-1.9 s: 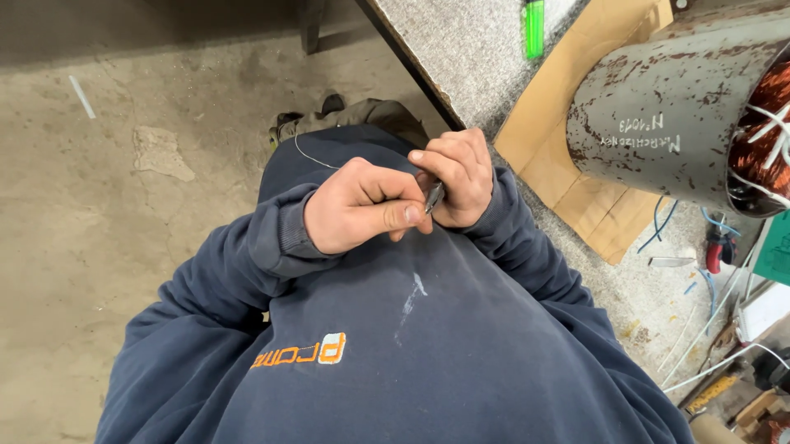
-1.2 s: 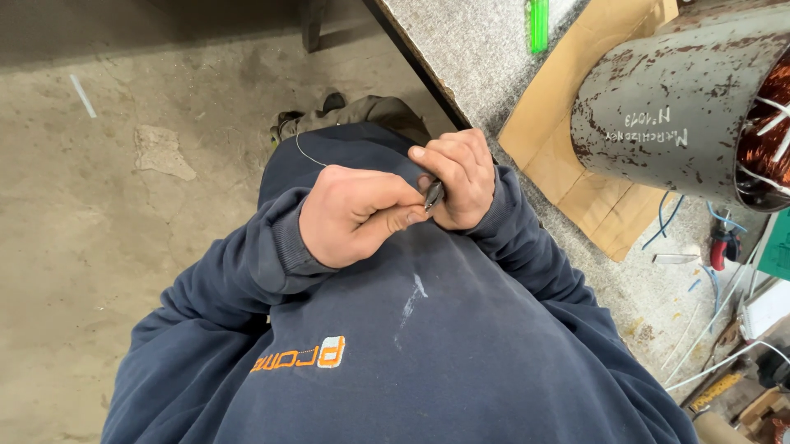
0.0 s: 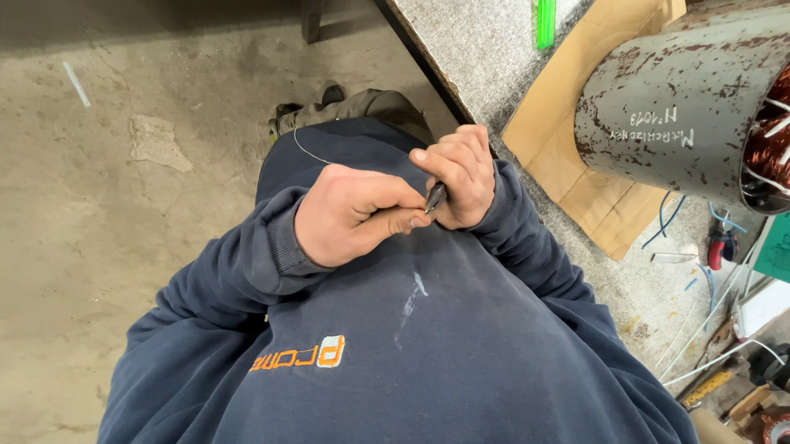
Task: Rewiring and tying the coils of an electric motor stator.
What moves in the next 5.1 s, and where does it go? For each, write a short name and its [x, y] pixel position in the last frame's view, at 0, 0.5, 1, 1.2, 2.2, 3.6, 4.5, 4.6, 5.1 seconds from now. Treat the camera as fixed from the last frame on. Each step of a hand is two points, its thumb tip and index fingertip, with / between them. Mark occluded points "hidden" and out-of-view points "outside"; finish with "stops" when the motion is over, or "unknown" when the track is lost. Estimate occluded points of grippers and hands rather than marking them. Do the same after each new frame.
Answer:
small red-handled needle-nose pliers: [436, 196] [442, 172] [433, 156] [476, 83] [508, 52] stops
copper wire lacing needle: [316, 157] [411, 181] [328, 150] [347, 154] [422, 170] [442, 160] [432, 154] [429, 156] [424, 155]
left hand: [422, 222]/[422, 212] [412, 190]/[422, 185] [407, 173]/[425, 182] [399, 169]/[422, 165] [419, 175]/[425, 176] [427, 172]/[429, 181] [401, 155]/[398, 168] [399, 159]/[399, 171] [399, 140]/[397, 155]
right hand: [430, 173]/[419, 152] [434, 181]/[428, 129] [440, 179]/[438, 119] [479, 111]/[496, 59] [430, 160]/[441, 164] [517, 136]/[521, 148] [464, 152]/[465, 150] [466, 148]/[467, 146] [453, 163]/[455, 157]

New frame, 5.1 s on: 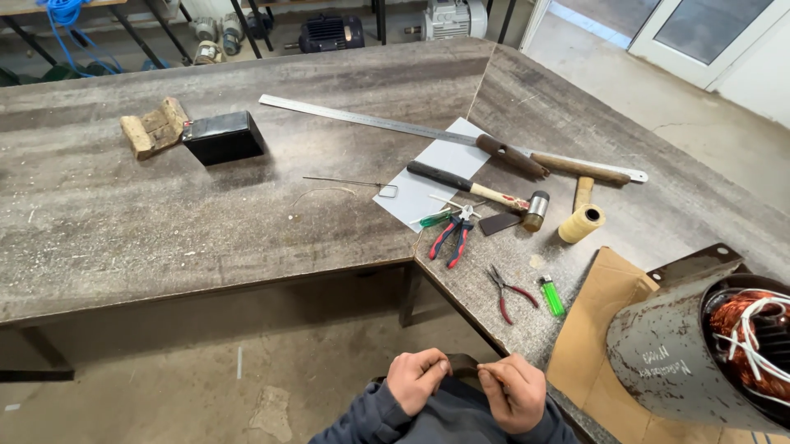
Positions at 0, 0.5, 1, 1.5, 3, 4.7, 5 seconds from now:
copper wire lacing needle: [464, 369] [466, 363] [475, 369] [482, 368] hidden [476, 364] [454, 360]
left hand: [445, 362]/[447, 374] [440, 370]/[437, 376] [456, 379]/[458, 377] [456, 377]/[453, 374] unknown
right hand: [483, 370]/[483, 365] [494, 357]/[500, 360] [497, 353]/[511, 368] [509, 354]/[524, 362] [520, 365]/[524, 372] unknown

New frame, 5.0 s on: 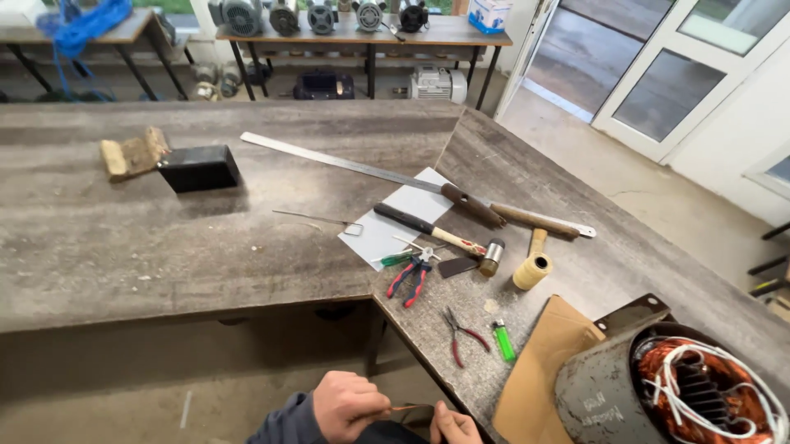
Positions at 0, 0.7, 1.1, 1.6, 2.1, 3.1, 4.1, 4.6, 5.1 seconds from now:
copper wire lacing needle: [407, 407] [427, 386] [437, 392] [431, 405] [416, 416] [428, 390] [439, 422] [454, 412] hidden
left hand: [381, 419]/[383, 411] [406, 382]/[395, 386] [426, 402]/[405, 407] [414, 409]/[399, 421] [413, 428]/outside [418, 443]/outside outside [444, 436]/outside [450, 437]/[432, 443]
right hand: [440, 405]/[439, 439] [463, 402]/[454, 399] [465, 394]/[462, 387] [456, 404]/[458, 401] [423, 419]/[431, 411] [426, 417]/[431, 410] [458, 398]/[462, 398] [455, 412]/[451, 419] [512, 440]/[525, 424]

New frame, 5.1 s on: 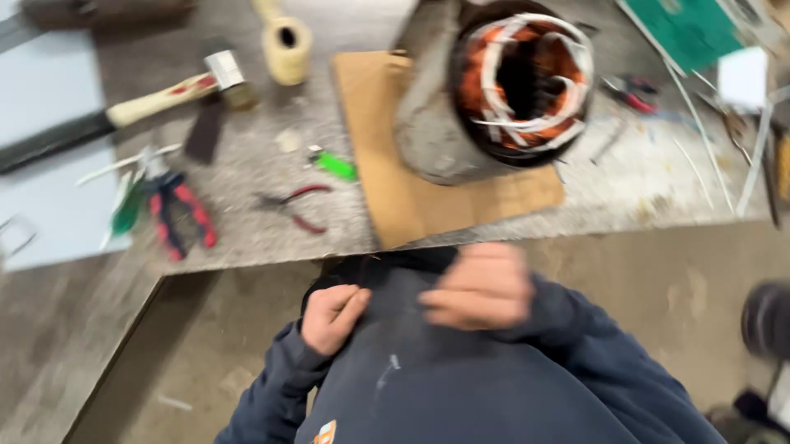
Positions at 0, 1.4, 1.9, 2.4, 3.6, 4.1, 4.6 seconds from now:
length of cream lacing string: hidden [276, 320] hidden hidden [231, 306] [284, 300] [357, 291]
left hand: [366, 294]/[356, 310] [117, 371]/[131, 376] unknown

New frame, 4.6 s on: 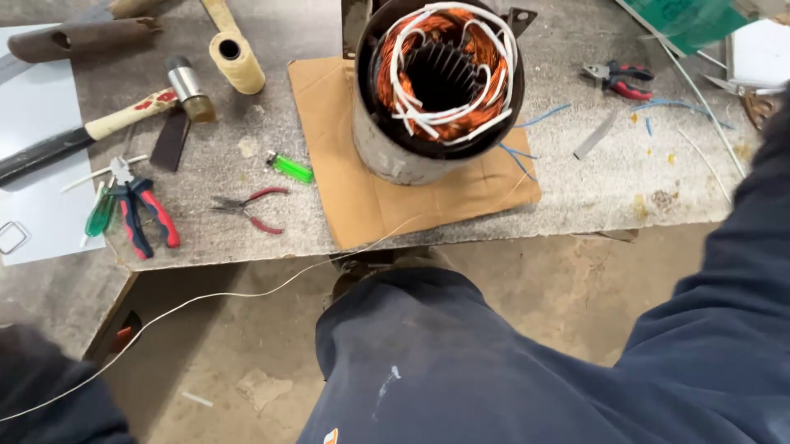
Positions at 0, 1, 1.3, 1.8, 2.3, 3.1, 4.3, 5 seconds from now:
copper wire lacing needle: hidden hidden hidden [593, 204] [540, 193] [526, 157] [497, 131] [471, 144]
length of cream lacing string: [272, 291] [466, 240] [506, 221] [513, 186] [495, 174] [509, 163] [445, 140] [430, 160]
left hand: [31, 346]/[56, 323] [496, 221]/[485, 211] [477, 226]/[465, 215] [428, 204]/[429, 193] [424, 194]/[431, 171] [402, 164]/[403, 141] [425, 96]/[433, 78] [456, 109]/[451, 82]
right hand: [754, 32]/[759, 22] [501, 236]/[503, 227] [567, 234]/[562, 233] [625, 211]/[620, 201] [567, 182]/[567, 182] [556, 157]/[564, 146] [486, 132]/[511, 125] [473, 151]/[483, 148]

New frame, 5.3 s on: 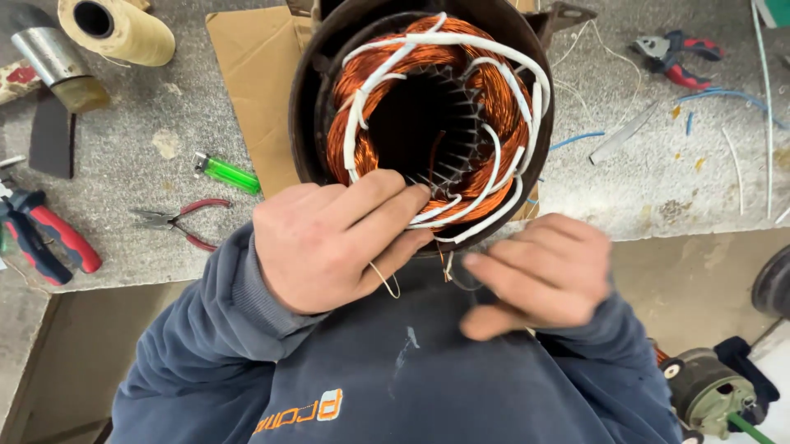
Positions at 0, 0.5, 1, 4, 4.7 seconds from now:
length of cream lacing string: [389, 284] [380, 280] [393, 285] [557, 332] [458, 256]
left hand: [424, 226]/[421, 191] [418, 226]/[413, 197] [420, 215]/[426, 189] [510, 286]/[538, 244] [479, 353]/[478, 298]
right hand: [455, 318]/[475, 255] [432, 152]/[435, 138] [442, 133]/[441, 137] outside [478, 280]/[480, 271]

